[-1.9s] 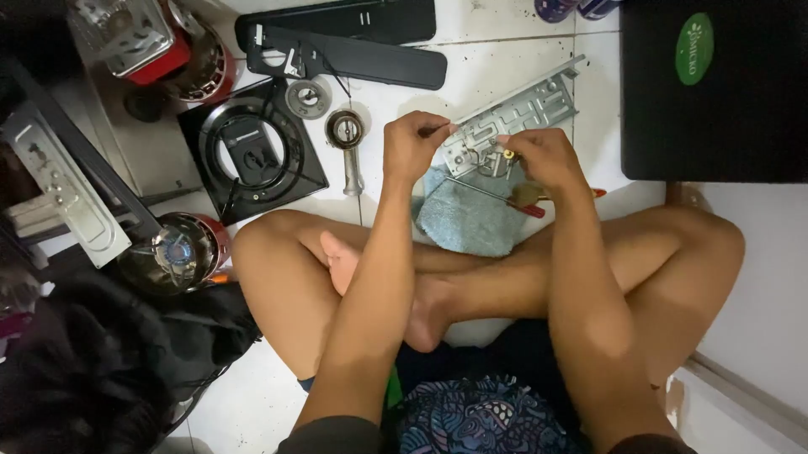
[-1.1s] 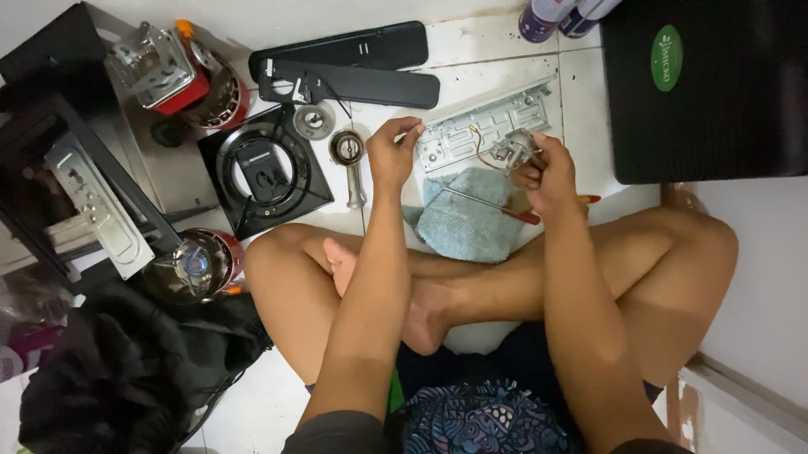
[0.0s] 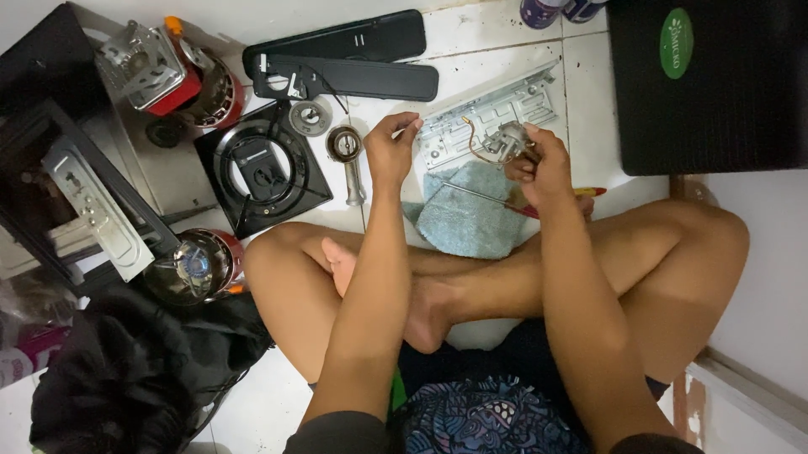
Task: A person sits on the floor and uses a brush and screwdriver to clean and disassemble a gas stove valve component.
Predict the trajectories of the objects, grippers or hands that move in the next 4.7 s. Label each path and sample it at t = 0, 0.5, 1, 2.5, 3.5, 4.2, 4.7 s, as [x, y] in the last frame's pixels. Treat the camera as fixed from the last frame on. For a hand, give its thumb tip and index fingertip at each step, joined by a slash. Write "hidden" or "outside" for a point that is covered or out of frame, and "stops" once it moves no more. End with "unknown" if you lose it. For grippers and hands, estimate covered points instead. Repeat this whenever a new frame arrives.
metal gas valve assembly with copper tube: [508, 141] [508, 140] [510, 138] [495, 142] [467, 150] [466, 151] [477, 142]
left hand: [418, 121]/[414, 117] [419, 122]/[413, 118] [419, 122]/[413, 118] [420, 123]/[415, 119] [417, 130]/[414, 126] [417, 132]/[416, 121] [411, 135]/[376, 104]
right hand: [528, 122]/[535, 139] [529, 120]/[533, 140] [532, 117]/[535, 140] [514, 127]/[524, 147] [480, 147]/[478, 140] [482, 146]/[478, 137] [509, 119]/[488, 144]

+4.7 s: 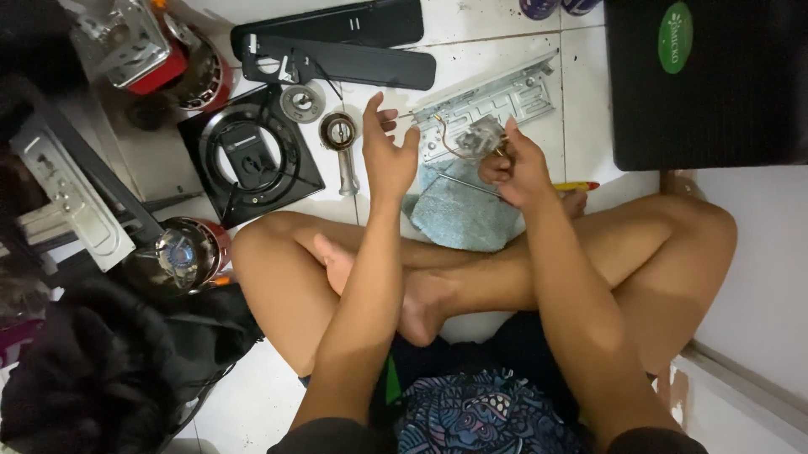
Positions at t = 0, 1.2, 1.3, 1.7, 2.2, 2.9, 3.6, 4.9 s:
metal gas valve assembly with copper tube: [481, 137] [580, 247] [575, 250] [571, 267] [569, 274] [525, 261] [501, 250] [475, 231]
left hand: [415, 129]/[379, 96] [518, 284]/[513, 254] [534, 291]/[525, 254] [546, 294]/[535, 244] [527, 289]/[527, 267] [469, 279]/[469, 211] [482, 271]/[467, 212] [444, 211]/[464, 206]
right hand: [514, 115]/[492, 140] [588, 295]/[598, 202] [587, 301]/[593, 207] [570, 310]/[575, 215] [646, 312]/[552, 214] [532, 313]/[532, 225] [481, 296]/[522, 206] [501, 252]/[504, 216]

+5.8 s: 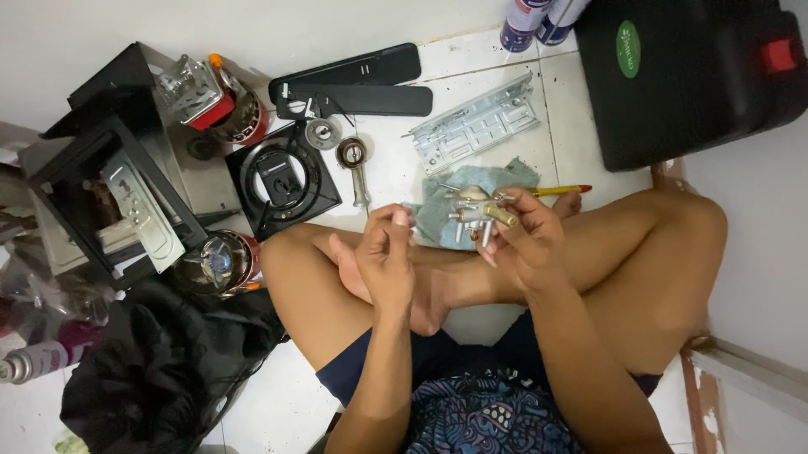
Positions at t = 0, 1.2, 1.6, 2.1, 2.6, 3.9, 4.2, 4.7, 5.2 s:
metal gas valve assembly with copper tube: [480, 212] [461, 228] [458, 223] [443, 211] [377, 190] [420, 171] stops
yellow-handled paintbrush: [545, 192] [545, 192] [545, 192] [545, 192] [540, 194] [463, 171] [459, 188] [440, 182] [449, 191]
left hand: [402, 211]/[415, 244] [448, 236]/[444, 207] [448, 229]/[441, 198] [414, 231]/[438, 200] [361, 192]/[382, 168] [394, 152]/[423, 144] [397, 154]/[424, 146] [388, 155]/[428, 148] [380, 157]/[430, 149]
right hand: [503, 215]/[497, 200] [494, 215]/[495, 227] [487, 209]/[485, 219] [457, 236]/[461, 225] [511, 195]/[507, 180] [477, 195]/[474, 173] [473, 211]/[469, 195] [468, 205]/[444, 201] [469, 202]/[459, 196]

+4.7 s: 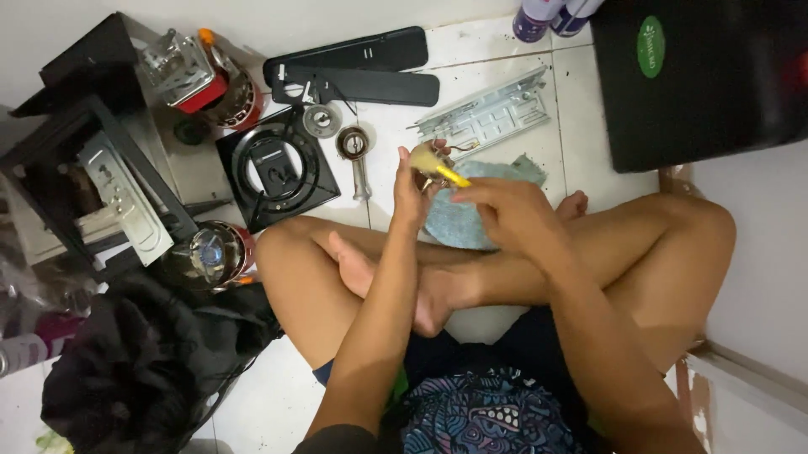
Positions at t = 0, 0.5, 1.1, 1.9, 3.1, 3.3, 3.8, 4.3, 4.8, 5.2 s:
metal gas valve assembly with copper tube: [432, 165] [432, 167] [433, 170] [434, 168] [422, 162] [422, 161] [423, 160] [418, 156] stops
yellow-handled paintbrush: [454, 178] [461, 187] [486, 169] [498, 164] [476, 177] [468, 187] [483, 173] [478, 187] [452, 201] [461, 175]
left hand: [397, 146]/[437, 139] [388, 148]/[439, 141] [391, 149]/[442, 146] [388, 147]/[441, 144] [393, 147]/[422, 137] [397, 144]/[424, 135] [395, 146]/[422, 137] [392, 142]/[415, 133] [387, 144]/[408, 131] [384, 147]/[408, 130]
right hand: [483, 203]/[458, 198] [482, 200]/[471, 192] [501, 183]/[500, 172] [511, 177]/[510, 173] [490, 191]/[488, 202] [487, 200]/[484, 199] [498, 183]/[497, 199] [490, 194]/[498, 216] [468, 210]/[468, 218] [485, 188]/[477, 193]

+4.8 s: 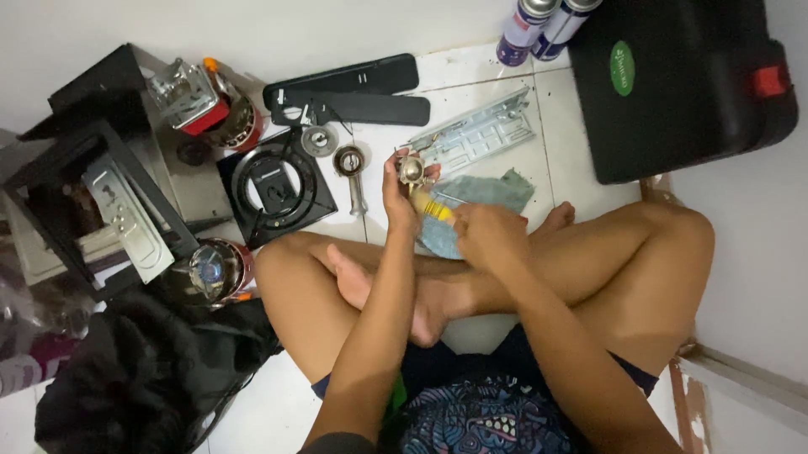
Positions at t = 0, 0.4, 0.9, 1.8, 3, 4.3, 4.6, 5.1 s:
metal gas valve assembly with copper tube: [410, 169] [408, 169] [410, 170] [425, 174] [429, 179] [421, 170] stops
yellow-handled paintbrush: [446, 214] [453, 190] [444, 193] [457, 176] [450, 190] [468, 172] [461, 192] [496, 191]
left hand: [383, 162]/[402, 150] [380, 165]/[402, 149] [373, 168]/[402, 149] [399, 168]/[421, 152] [388, 161]/[438, 154] [378, 161]/[422, 147] [385, 163]/[423, 148] [415, 159]/[409, 160]
right hand: [462, 222]/[462, 229] [478, 200]/[469, 206] [465, 207]/[457, 203] [473, 192]/[467, 180] [479, 196]/[463, 192] [489, 184]/[488, 193] [484, 194]/[475, 199] [512, 203]/[506, 200]

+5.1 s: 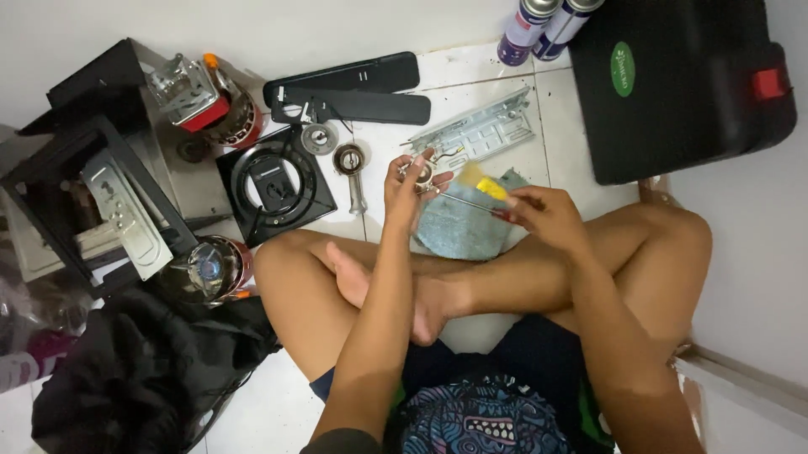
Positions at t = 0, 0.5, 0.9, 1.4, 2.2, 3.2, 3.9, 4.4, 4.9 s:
metal gas valve assembly with copper tube: [420, 173] [415, 175] [413, 179] [413, 170] [430, 178] [418, 186] [431, 188] [444, 180] [444, 189]
yellow-handled paintbrush: [496, 190] [458, 213] [469, 202] [476, 195] [488, 194] [485, 184] [483, 191] [519, 177] [509, 175]
left hand: [416, 159]/[409, 159] [397, 147]/[416, 165] [411, 167]/[410, 167] [392, 164]/[414, 155] [407, 161]/[439, 149] [393, 159]/[434, 157] [416, 160]/[446, 165] [444, 199]/[444, 156] [450, 207]/[452, 167]
right hand: [512, 203]/[507, 200] [468, 229]/[462, 225] [476, 219]/[470, 217] [483, 213]/[485, 204] [504, 214]/[502, 201] [497, 203]/[494, 187] [499, 207]/[492, 191] [534, 195]/[532, 183] [519, 196]/[518, 190]

